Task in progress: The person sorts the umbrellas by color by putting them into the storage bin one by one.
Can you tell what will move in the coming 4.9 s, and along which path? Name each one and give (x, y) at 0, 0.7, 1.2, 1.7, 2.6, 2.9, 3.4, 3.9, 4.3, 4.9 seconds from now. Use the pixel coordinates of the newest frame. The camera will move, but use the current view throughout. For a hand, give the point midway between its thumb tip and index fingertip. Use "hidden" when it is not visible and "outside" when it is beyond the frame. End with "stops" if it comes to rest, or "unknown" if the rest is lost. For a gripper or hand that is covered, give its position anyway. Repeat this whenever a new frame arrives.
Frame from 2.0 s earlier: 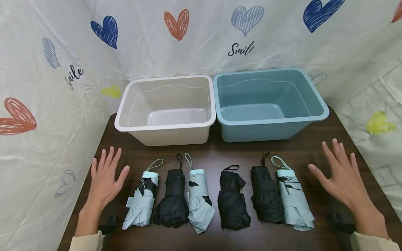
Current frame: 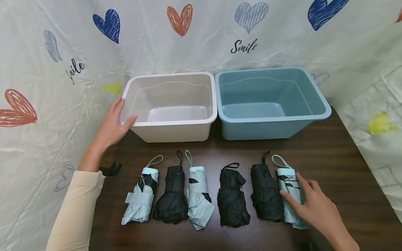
light blue folded umbrella: (292, 197) (293, 196) (292, 196) (293, 197) (310, 190) (318, 181) (335, 167) (337, 153) (332, 138) (322, 116)
right hand: (296, 181) (297, 183) (296, 185) (296, 185) (314, 175) (323, 166) (337, 153) (339, 139) (335, 126) (328, 104)

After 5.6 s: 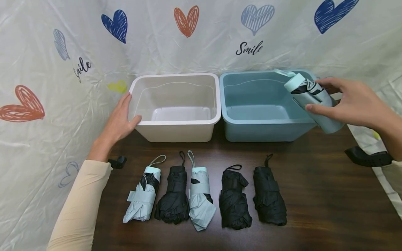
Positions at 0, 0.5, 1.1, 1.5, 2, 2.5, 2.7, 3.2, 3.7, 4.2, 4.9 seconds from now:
light blue folded umbrella: (315, 104) (302, 98) (290, 93) (285, 92) (277, 89) (260, 105) stops
right hand: (320, 94) (306, 91) (292, 89) (287, 91) (282, 89) (280, 85) (279, 89) (284, 104) (284, 132) (283, 170) (273, 187)

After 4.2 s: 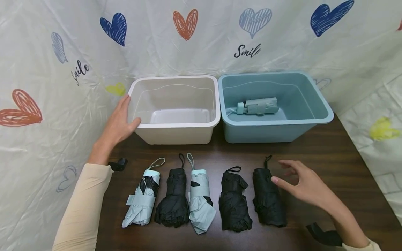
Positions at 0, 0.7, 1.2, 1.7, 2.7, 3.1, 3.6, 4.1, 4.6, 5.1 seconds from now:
black folded umbrella: (268, 197) (267, 196) (266, 197) (267, 197) (270, 199) (270, 199) (269, 199) (271, 196) (273, 190) (275, 183)
right hand: (282, 171) (272, 187) (271, 188) (272, 188) (273, 187) (273, 187) (273, 186) (273, 183) (273, 178) (276, 172)

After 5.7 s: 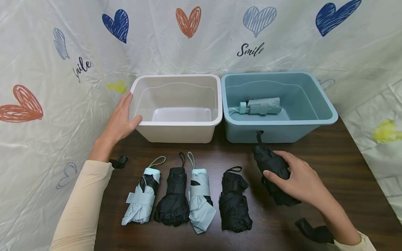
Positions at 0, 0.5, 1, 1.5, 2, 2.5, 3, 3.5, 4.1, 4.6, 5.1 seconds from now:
black folded umbrella: (276, 175) (275, 164) (277, 154) (274, 140) (265, 126) (252, 112) (235, 95) (220, 87) (200, 85) (191, 87) (185, 109)
right hand: (274, 161) (274, 152) (276, 141) (273, 128) (263, 115) (250, 102) (232, 88) (217, 82) (198, 82) (189, 87) (187, 86)

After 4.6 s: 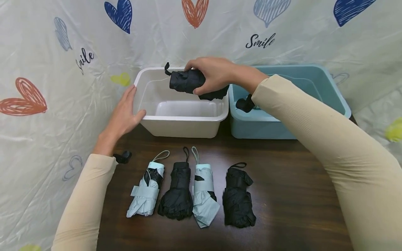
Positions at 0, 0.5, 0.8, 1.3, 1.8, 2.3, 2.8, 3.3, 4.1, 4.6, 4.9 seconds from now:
black folded umbrella: (198, 83) (190, 106) stops
right hand: (194, 81) (192, 80) (198, 87) (215, 95) (231, 113) (246, 140) (248, 167) (249, 176) (244, 187) stops

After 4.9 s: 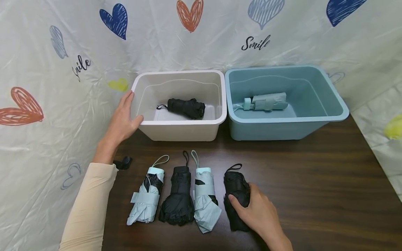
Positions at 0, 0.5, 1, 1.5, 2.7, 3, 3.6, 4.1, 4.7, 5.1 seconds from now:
black folded umbrella: (239, 200) (239, 201) (243, 195) (247, 182) (249, 145) (247, 133) (241, 115) (231, 99) (218, 86) (204, 84)
right hand: (243, 191) (244, 192) (248, 185) (253, 173) (253, 135) (252, 122) (247, 105) (235, 88) (219, 75) (206, 75)

